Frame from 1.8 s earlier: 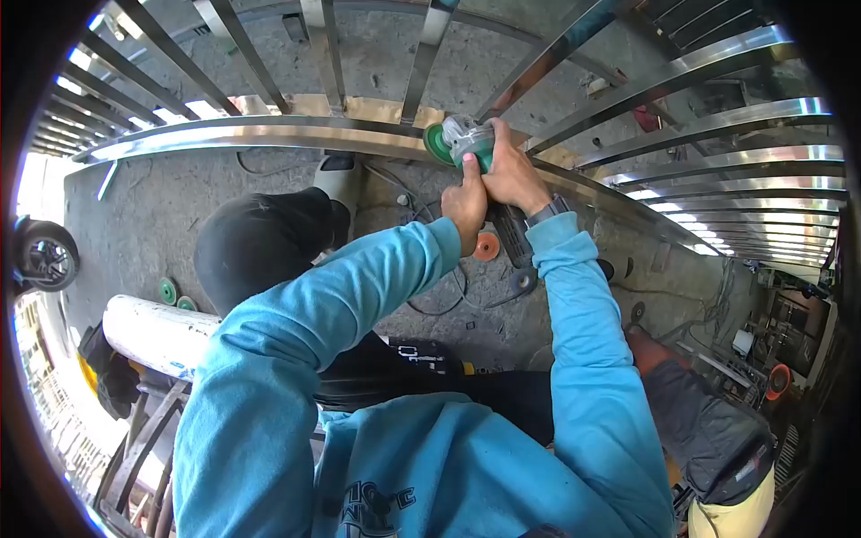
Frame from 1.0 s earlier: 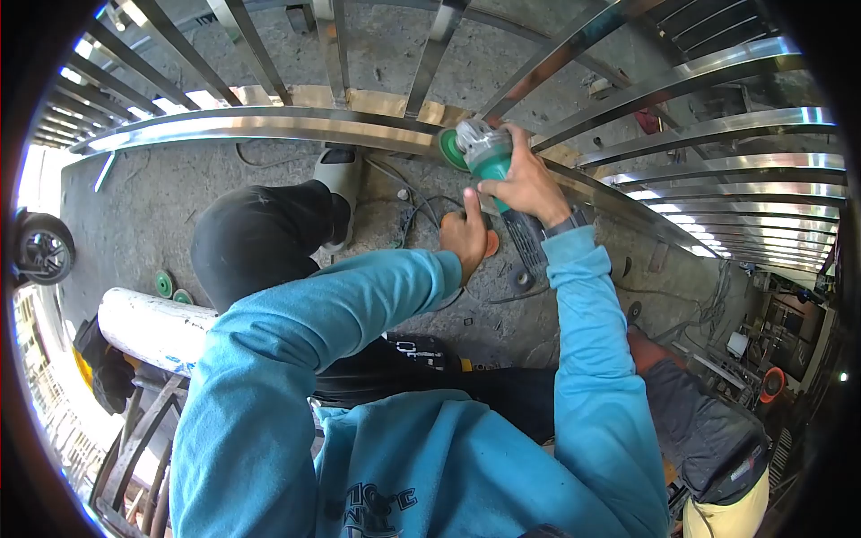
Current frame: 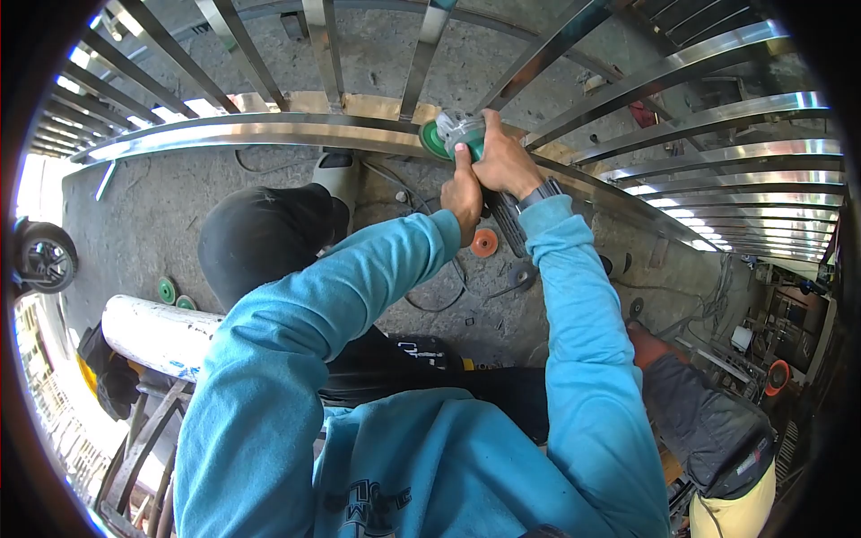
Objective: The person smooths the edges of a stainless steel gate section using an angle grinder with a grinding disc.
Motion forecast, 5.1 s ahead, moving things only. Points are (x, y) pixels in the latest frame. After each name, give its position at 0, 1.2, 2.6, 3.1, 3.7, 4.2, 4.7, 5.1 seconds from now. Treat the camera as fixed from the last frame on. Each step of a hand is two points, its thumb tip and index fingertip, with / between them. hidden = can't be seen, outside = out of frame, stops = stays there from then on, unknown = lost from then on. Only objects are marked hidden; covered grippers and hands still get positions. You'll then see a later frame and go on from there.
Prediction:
right hand: (462, 156)/(488, 113) (452, 147)/(476, 103) (457, 150)/(488, 112) (472, 162)/(504, 125) (463, 156)/(493, 117) unknown

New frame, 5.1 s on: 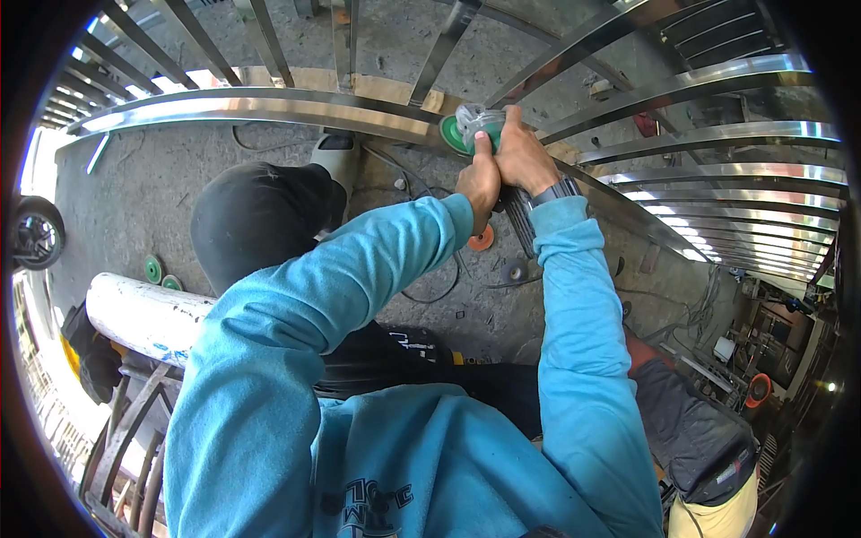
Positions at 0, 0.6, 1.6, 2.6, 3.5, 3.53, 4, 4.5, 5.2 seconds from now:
green and black angle grinder: (494, 148) (502, 171) (488, 146) (472, 139) (497, 152) (494, 149) (472, 137) (476, 138) (470, 130)
left hand: (473, 135)/(488, 168) (487, 156)/(513, 189) (473, 135)/(481, 160) (455, 125)/(468, 157) (482, 142)/(487, 179) (479, 140)/(486, 176) (456, 123)/(474, 155) (460, 127)/(478, 158) (454, 120)/(480, 149)
right hand: (477, 147)/(510, 112) (491, 178)/(519, 141) (479, 149)/(511, 121) (466, 141)/(494, 112) (486, 154)/(518, 125) (484, 151)/(515, 123) (464, 133)/(492, 109) stops

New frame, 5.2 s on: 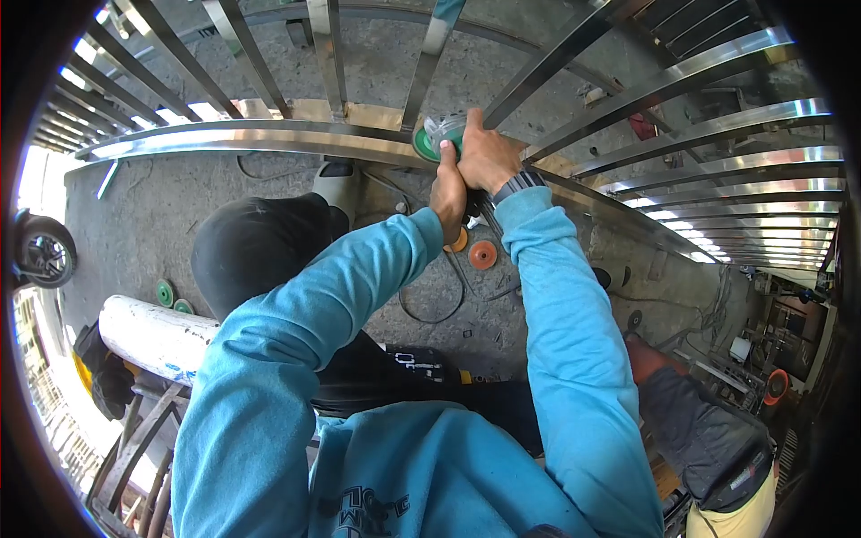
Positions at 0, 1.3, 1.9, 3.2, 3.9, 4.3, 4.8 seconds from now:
green and black angle grinder: (459, 151) (466, 158) (470, 160) (469, 164) (476, 166) (459, 161) (485, 171)
left hand: (442, 143)/(472, 169) (450, 145)/(471, 178) (454, 150)/(474, 181) (448, 155)/(471, 185) (458, 157)/(475, 190) (440, 154)/(466, 184) (468, 163)/(482, 195)
right hand: (450, 152)/(477, 124) (458, 153)/(485, 131) (463, 160)/(490, 134) (459, 158)/(483, 130) (468, 165)/(494, 134) (450, 156)/(475, 128) (474, 170)/(502, 147)

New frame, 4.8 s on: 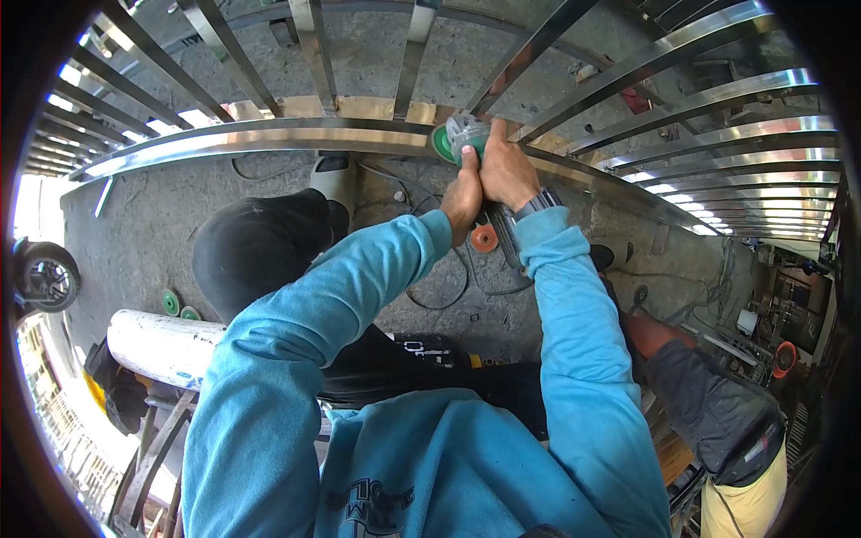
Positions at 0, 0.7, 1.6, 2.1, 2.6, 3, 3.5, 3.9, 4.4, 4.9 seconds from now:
green and black angle grinder: (480, 153) (464, 144) (482, 156) (452, 146) (495, 180) (481, 154) (459, 143) (456, 140) (493, 165) (454, 142)
left hand: (463, 147)/(479, 178) (442, 136)/(464, 165) (460, 151)/(478, 184) (430, 143)/(463, 170) (482, 170)/(494, 205) (467, 150)/(477, 175) (442, 135)/(463, 165) (439, 133)/(459, 163) (480, 157)/(494, 194) (437, 133)/(464, 161)
right hand: (469, 153)/(496, 128) (455, 139)/(477, 115) (470, 155)/(494, 129) (442, 142)/(463, 114) (488, 180)/(514, 143) (472, 151)/(497, 125) (450, 138)/(475, 116) (450, 133)/(473, 109) (485, 164)/(513, 135) (444, 135)/(467, 110)

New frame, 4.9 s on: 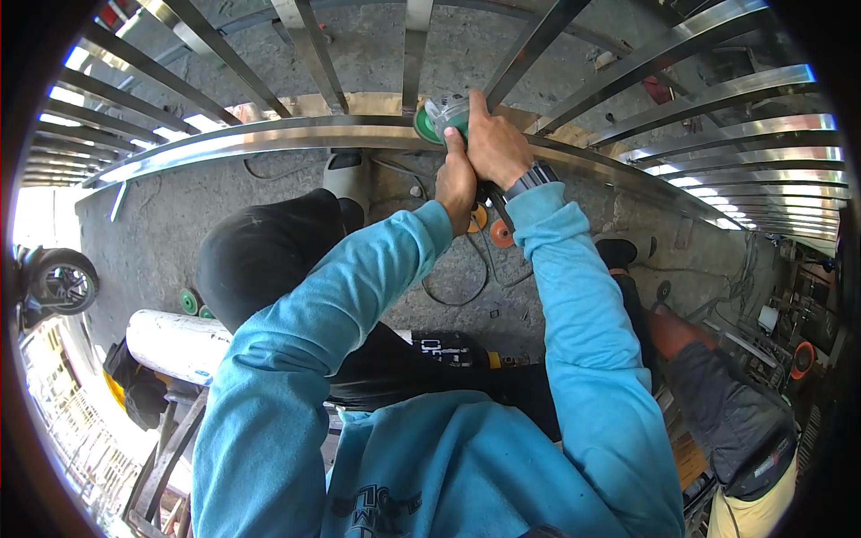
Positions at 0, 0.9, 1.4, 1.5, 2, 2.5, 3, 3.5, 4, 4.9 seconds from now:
green and black angle grinder: (465, 137) (479, 147) (484, 161) (484, 158) (473, 143) (473, 140) (471, 138) (489, 154) (469, 135) (470, 138)
left hand: (446, 128)/(477, 156) (464, 143)/(489, 167) (498, 152)/(492, 179) (517, 155)/(515, 179) (507, 132)/(503, 146) (515, 140)/(509, 144) (515, 139)/(505, 142) (537, 162)/(532, 168) (508, 139)/(507, 145) (507, 142)/(501, 148)
right hand: (454, 130)/(478, 102) (470, 144)/(495, 112) (465, 173)/(504, 131) (463, 169)/(498, 128) (465, 115)/(451, 122) (460, 113)/(434, 115) (458, 117)/(434, 110) (483, 140)/(462, 136) (456, 124)/(438, 115) (454, 130)/(436, 119)

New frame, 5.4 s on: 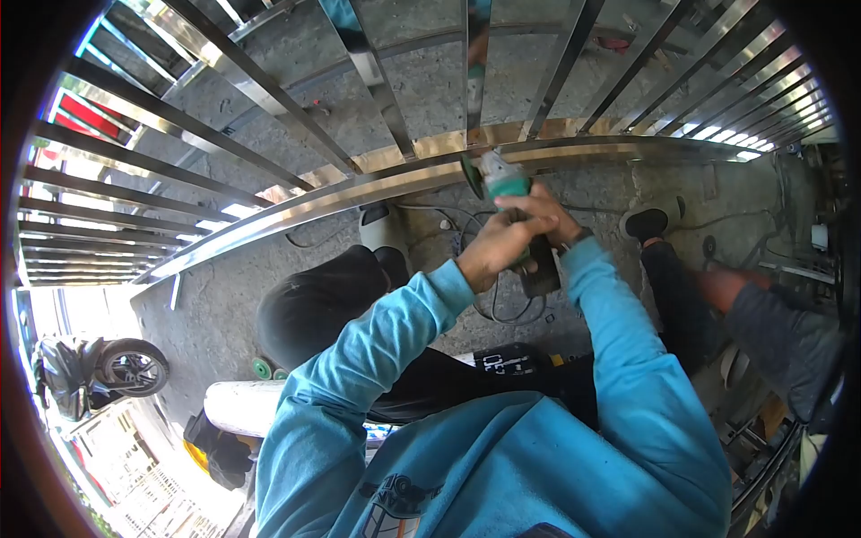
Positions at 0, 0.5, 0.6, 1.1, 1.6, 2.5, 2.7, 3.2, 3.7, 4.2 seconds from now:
green and black angle grinder: (513, 198) (536, 178) (530, 171) (537, 181) (528, 166) (519, 160) (519, 158) (520, 158) (525, 168) (521, 173)
left hand: (549, 217)/(542, 224) (559, 200)/(525, 201) (554, 190)/(515, 184) (562, 200)/(521, 187) (571, 197)/(523, 177) (557, 178)/(538, 182) (554, 175)/(539, 181) (554, 176)/(542, 185) (551, 189)/(536, 193) (555, 198)/(537, 201)
right hand: (508, 207)/(501, 192) (526, 186)/(547, 133) (524, 182)/(534, 128) (538, 192)/(543, 139) (524, 153)/(519, 162) (513, 141)/(507, 153) (515, 139)/(510, 151) (512, 140)/(509, 151) (520, 151)/(516, 160) (518, 161)/(511, 170)

